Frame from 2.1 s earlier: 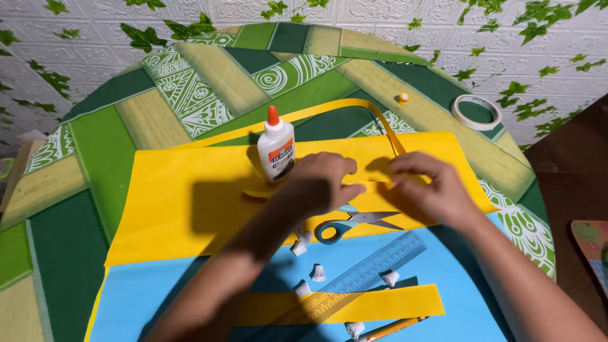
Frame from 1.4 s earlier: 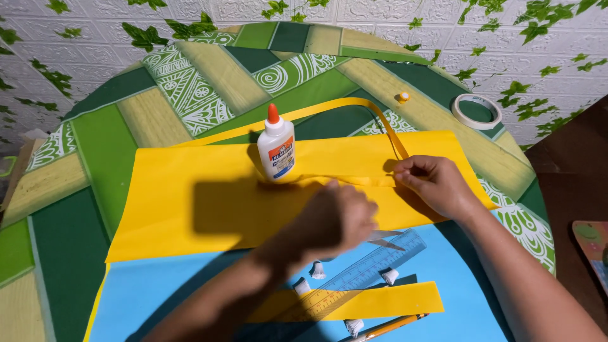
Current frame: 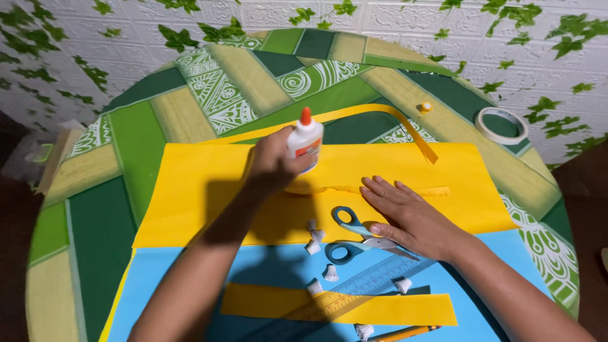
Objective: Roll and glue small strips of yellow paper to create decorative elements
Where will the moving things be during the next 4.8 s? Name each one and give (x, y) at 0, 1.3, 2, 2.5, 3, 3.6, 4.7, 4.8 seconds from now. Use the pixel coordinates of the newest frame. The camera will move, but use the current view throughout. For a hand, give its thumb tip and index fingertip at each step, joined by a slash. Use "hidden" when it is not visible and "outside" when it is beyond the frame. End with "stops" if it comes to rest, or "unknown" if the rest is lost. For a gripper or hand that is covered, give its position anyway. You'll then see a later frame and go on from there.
white glue bottle with orange cap: (305, 144) (344, 111) stops
left hand: (316, 161)/(305, 140) (367, 206)/(357, 175) (364, 208)/(348, 170) (369, 210)/(358, 166) (373, 214)/(359, 175) (368, 209)/(354, 171) (371, 215)/(369, 180) (371, 215)/(370, 181)
right hand: (370, 230)/(359, 191) (366, 222)/(369, 182) (368, 226)/(363, 184) (369, 228)/(363, 183) (375, 226)/(381, 181) stops

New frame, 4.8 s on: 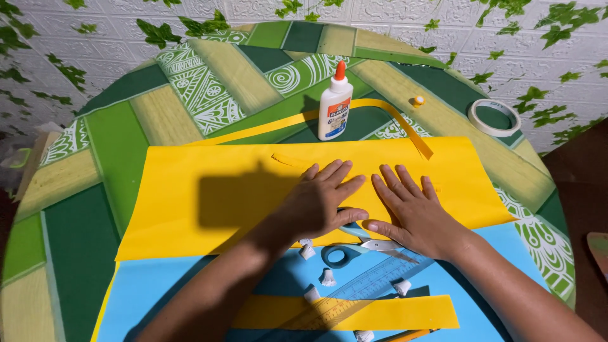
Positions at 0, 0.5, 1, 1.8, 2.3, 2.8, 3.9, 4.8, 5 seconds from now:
small white fringed paper roll: (306, 241) (306, 241) (306, 241) (306, 241) (308, 236) (311, 236) (416, 184) (422, 183) (421, 178)
left hand: (366, 214)/(363, 178) (351, 204)/(325, 151) (320, 195)/(309, 154) (330, 199)/(337, 170) (334, 183)/(336, 171) (330, 183)/(323, 186) (345, 123)/(330, 111) (320, 131)/(327, 104) (331, 128)/(330, 99)
right hand: (367, 225)/(370, 179) (366, 225)/(368, 176) (370, 223)/(368, 179) (312, 242)/(318, 219) (309, 241)/(310, 221) (311, 240)/(312, 234) (410, 196)/(418, 175) (425, 197)/(423, 173) (422, 191)/(421, 167)

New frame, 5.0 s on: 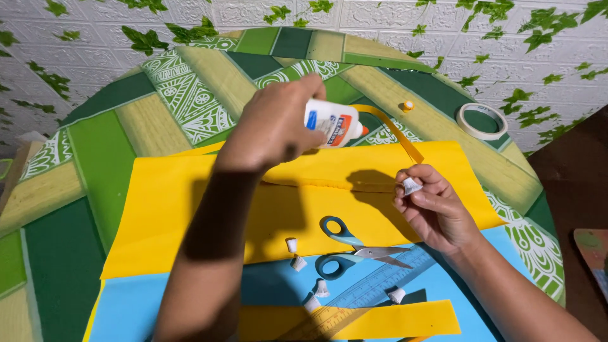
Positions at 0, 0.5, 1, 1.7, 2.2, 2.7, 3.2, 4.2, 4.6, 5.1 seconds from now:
white glue bottle with orange cap: (331, 124) (354, 111) (390, 106) (382, 96) (390, 94) stops
left hand: (318, 139)/(317, 109) (360, 97)/(355, 92) (404, 103)/(392, 85) (400, 100)/(380, 83) (412, 104)/(403, 93) (410, 107)/(401, 91) stops

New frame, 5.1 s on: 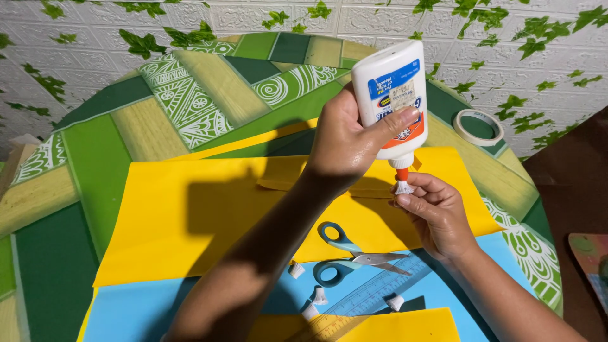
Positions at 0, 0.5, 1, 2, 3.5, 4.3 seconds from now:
white glue bottle with orange cap: (390, 105) (386, 99) (350, 111) (368, 110) (366, 115) (366, 115)
narrow fringed yellow paper strip: (354, 193) (354, 193) (354, 193) (354, 193) (391, 174) (280, 218)
small white fringed paper roll: (404, 188) (404, 187) (378, 199) (411, 177) (426, 171) (408, 183)
left hand: (414, 116)/(404, 100) (407, 107)/(398, 94) (366, 121)/(369, 117) (375, 127)/(374, 116) (374, 185)/(378, 173) (381, 187)/(383, 191)
right hand: (401, 200)/(400, 180) (402, 200)/(403, 180) (373, 212)/(375, 192) (404, 184)/(413, 168) (421, 179)/(433, 163) (403, 197)/(410, 174)

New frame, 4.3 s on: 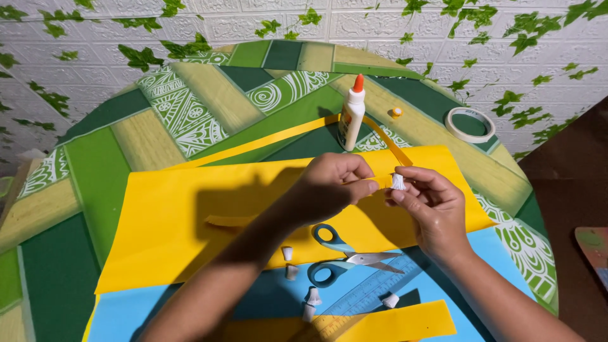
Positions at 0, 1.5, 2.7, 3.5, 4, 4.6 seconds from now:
right hand: (394, 195)/(400, 172) (390, 194)/(399, 175) (394, 197)/(401, 174) (392, 197)/(399, 181) (393, 198)/(401, 182) (397, 196)/(406, 185)

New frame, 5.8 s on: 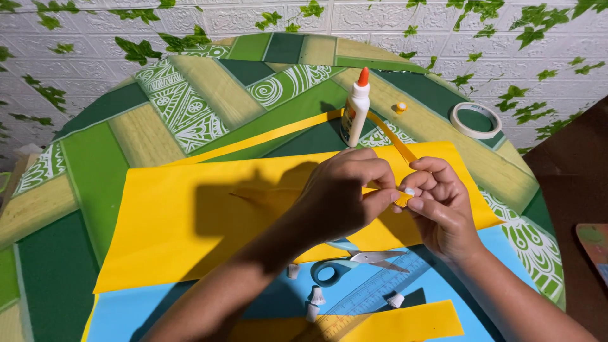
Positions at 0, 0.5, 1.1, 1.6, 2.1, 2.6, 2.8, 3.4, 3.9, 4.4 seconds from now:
narrow fringed yellow paper strip: (285, 198) (288, 196) (294, 196) (295, 192) (298, 190) (297, 189) (296, 190) (297, 190) stops
small white fringed paper roll: (409, 193) (409, 197) (410, 212) (400, 192) (402, 185) (400, 182) (400, 185) stops
left hand: (388, 189)/(383, 196) (393, 192)/(386, 199) (404, 209)/(415, 204) (397, 193)/(399, 190) (398, 187)/(399, 184) (398, 185)/(389, 182) (396, 189)/(391, 185) (394, 190)/(388, 182) (389, 193)/(386, 186) (391, 189)/(386, 191)
right hand: (411, 203)/(417, 167) (413, 208)/(415, 163) (417, 224)/(399, 165) (408, 195)/(413, 190) (409, 186)/(407, 183) (416, 184)/(406, 175) (409, 187)/(404, 179) (405, 185)/(399, 179) (405, 186)/(402, 182) (406, 189)/(403, 185)

